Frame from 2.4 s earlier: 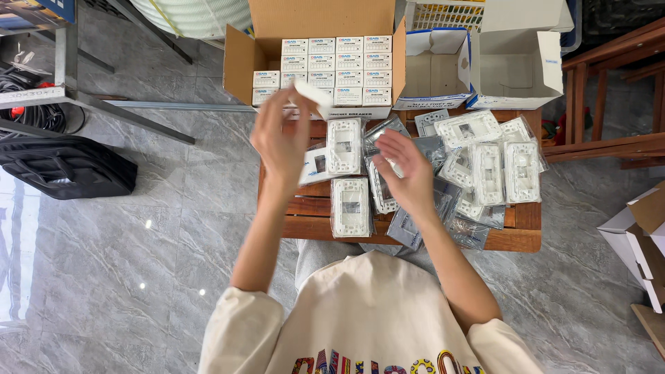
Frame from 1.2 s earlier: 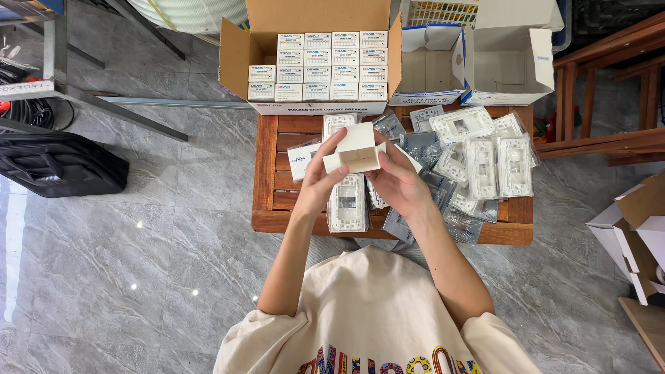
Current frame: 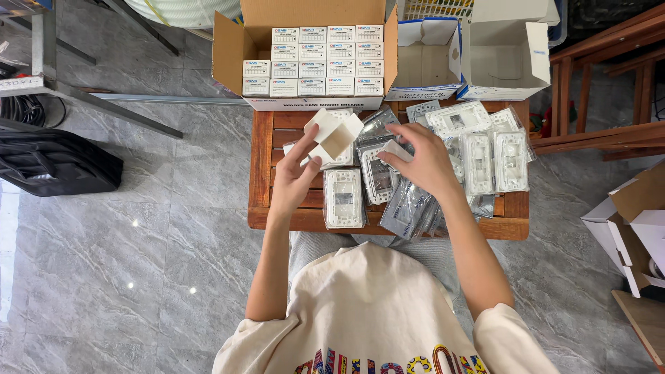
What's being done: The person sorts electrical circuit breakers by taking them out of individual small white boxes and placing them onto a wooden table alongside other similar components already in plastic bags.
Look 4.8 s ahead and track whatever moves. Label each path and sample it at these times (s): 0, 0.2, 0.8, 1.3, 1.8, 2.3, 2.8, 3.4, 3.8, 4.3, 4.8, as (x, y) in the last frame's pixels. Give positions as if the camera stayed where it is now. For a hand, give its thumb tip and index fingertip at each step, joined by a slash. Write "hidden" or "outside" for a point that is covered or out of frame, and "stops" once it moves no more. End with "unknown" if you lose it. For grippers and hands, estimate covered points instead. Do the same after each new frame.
small white product box: (334, 136) (330, 136) (338, 144) (341, 148) (330, 139) (295, 139) (276, 141) (264, 143) (256, 143) (254, 146) (263, 145)
white circuit breaker: (396, 154) (393, 154) (370, 127) (357, 136) (332, 140) (293, 139) (273, 139) (257, 142) (249, 143) (249, 146) (262, 144)
bagged white wall plate: (343, 154) (343, 154) (343, 154) (343, 154) (343, 154) (343, 154) (343, 154) (343, 154) (303, 127) stops
bagged wall plate with white label: (294, 152) (294, 152) (294, 152) (294, 152) (294, 152) (311, 164) (301, 161) (301, 161) (306, 139) (301, 138) (333, 142)
left hand: (318, 159)/(315, 129) (317, 157)/(313, 127) (335, 162)/(331, 133) (339, 164)/(335, 135) (322, 158)/(317, 129) (288, 162)/(278, 135) (270, 162)/(259, 136) (257, 165)/(245, 139) (249, 167)/(238, 142) (248, 168)/(236, 143) (256, 168)/(246, 143)
right hand: (381, 156)/(385, 128) (382, 167)/(385, 140) (388, 128)/(394, 107) (360, 145)/(376, 120) (358, 151)/(359, 131) (334, 155)/(335, 144) (364, 151)/(352, 132) (312, 174)/(307, 152) (304, 147)/(292, 138) (316, 140)/(302, 127) (314, 184)/(335, 150)

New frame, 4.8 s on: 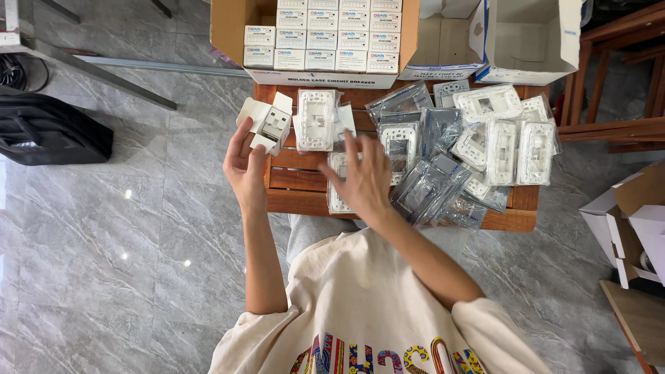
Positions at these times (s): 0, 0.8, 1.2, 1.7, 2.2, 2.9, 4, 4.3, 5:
small white product box: (268, 123) (298, 128) (326, 131) (344, 133) (352, 141) (350, 132) (358, 139) (355, 137) (369, 147)
white circuit breaker: (274, 124) (307, 127) (334, 130) (350, 134) (360, 144) (356, 135) hidden hidden (377, 151)
small clear screw bag: hidden hidden (453, 136) (395, 125) (411, 118) (394, 131) (361, 150) hidden hidden
left hand: (260, 148)/(249, 120) (286, 150)/(279, 120) (310, 152)/(308, 119) (324, 155)/(326, 122) (326, 158)/(336, 128) (330, 152)/(336, 119) (347, 161)/(356, 127) (340, 156)/(346, 123) (343, 160)/(353, 128)
right hand: (321, 167)/(345, 132) (399, 135)/(415, 121) (444, 144)/(459, 131) (403, 128)/(400, 116) (413, 126)/(410, 111) (400, 138)/(402, 124) (361, 154)/(357, 151) (364, 150)/(358, 134) (364, 175)/(382, 116)

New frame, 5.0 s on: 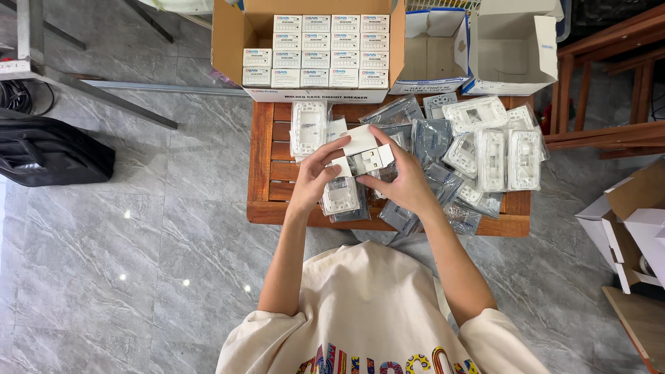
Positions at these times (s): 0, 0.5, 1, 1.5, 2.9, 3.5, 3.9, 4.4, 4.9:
small white product box: (363, 156) (365, 155) (365, 143) (359, 149) (361, 155) (361, 159) (360, 159) (358, 155) (331, 128)
left hand: (338, 169)/(347, 139) (341, 166)/(349, 138) (337, 153)/(335, 137) (350, 165)/(347, 150) (351, 154)/(346, 137) (353, 153)/(354, 138) (353, 152)/(354, 137) (350, 155)/(353, 149) (335, 140)/(334, 110)
right hand: (359, 183)/(374, 126) (362, 178)/(380, 121) (369, 165)/(393, 131) (370, 166)/(372, 137) (372, 138)/(366, 128) (371, 140)/(366, 133) (369, 142)/(365, 134) (365, 155)/(361, 146) (357, 155)/(368, 119)

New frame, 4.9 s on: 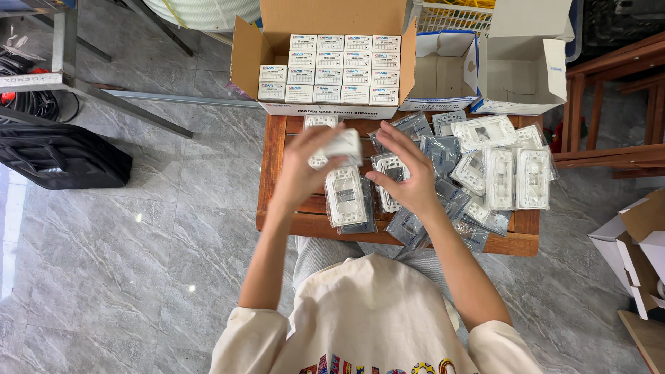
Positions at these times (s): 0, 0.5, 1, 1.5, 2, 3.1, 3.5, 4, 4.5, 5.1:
small white product box: (341, 145) (274, 48) (269, 47) (278, 58) stops
bagged grey cover plate: (406, 226) (406, 226) (406, 226) (406, 226) (406, 226) (406, 226) (406, 226) (406, 226) (406, 226) (424, 215)
left hand: (344, 156)/(343, 128) (270, 61)/(263, 35) (265, 61)/(266, 27) (271, 69)/(278, 49) (313, 94)/(301, 67) (311, 94)/(301, 66) (312, 94)/(302, 67) (313, 95)/(303, 67) (312, 110)/(314, 112) (352, 205)/(326, 190)
right hand: (365, 171)/(376, 137) (373, 179)/(381, 148) (377, 178)/(383, 151) (381, 177)/(383, 155) (384, 173)/(385, 157) (393, 178)/(391, 171) (395, 177)/(394, 170) (441, 162)/(445, 149) (461, 172)/(472, 162) (431, 221)/(450, 219)

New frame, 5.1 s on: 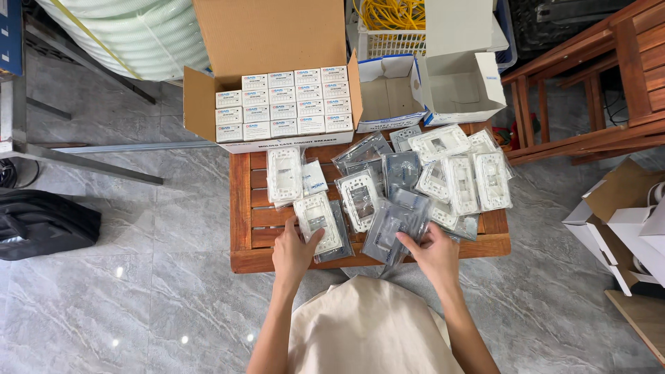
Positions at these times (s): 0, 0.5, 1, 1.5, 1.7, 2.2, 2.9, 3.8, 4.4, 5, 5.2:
bagged white wall plate: (317, 222) (300, 223) (288, 216) stops
bagged grey cover plate: (390, 232) (359, 230) (346, 220) (332, 213) stops
bagged grey plate with white back: (412, 213) (365, 206) (376, 193) (395, 184) (390, 180) (355, 198) (415, 151) (377, 80) (358, 92) stops
left hand: (322, 231)/(295, 220) (304, 230)/(280, 220) (347, 225)/(339, 214) (325, 217)/(314, 206) (327, 217)/(316, 206) (347, 217)/(339, 193) (375, 139)/(376, 125) (367, 121)/(344, 102) (362, 128)/(351, 91) (362, 131)/(357, 101) (361, 131)/(358, 102)
right hand: (401, 236)/(420, 231) (374, 233)/(382, 214) (381, 211)/(379, 205) (410, 191)/(397, 192) (408, 194)/(402, 193) (363, 222)/(357, 215) (420, 176)/(427, 166) (384, 86)/(391, 76) (359, 106)/(363, 97) (358, 114)/(359, 101) (358, 125)/(366, 119)

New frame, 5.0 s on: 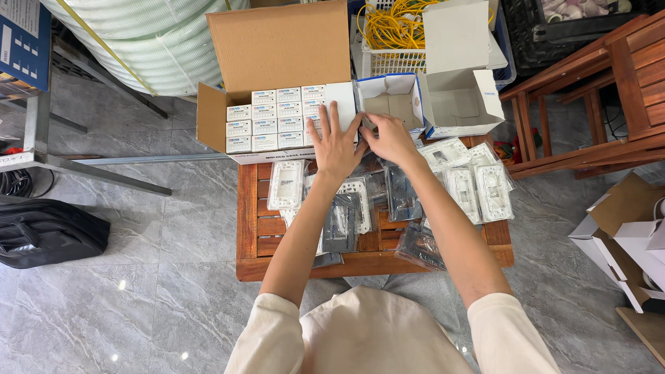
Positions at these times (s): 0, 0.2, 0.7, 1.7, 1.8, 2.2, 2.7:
left hand: (366, 142)/(361, 114) (364, 143)/(361, 115) (363, 145)/(361, 116) (260, 136)/(243, 136) (264, 138)/(239, 135) (262, 142)/(239, 136) (254, 140)/(242, 136)
right hand: (361, 126)/(363, 114) (361, 137)/(369, 131) (361, 139)/(370, 132) (322, 129)/(322, 127) (324, 101)/(326, 96) (328, 19)/(350, 15) (335, 88)/(332, 82)

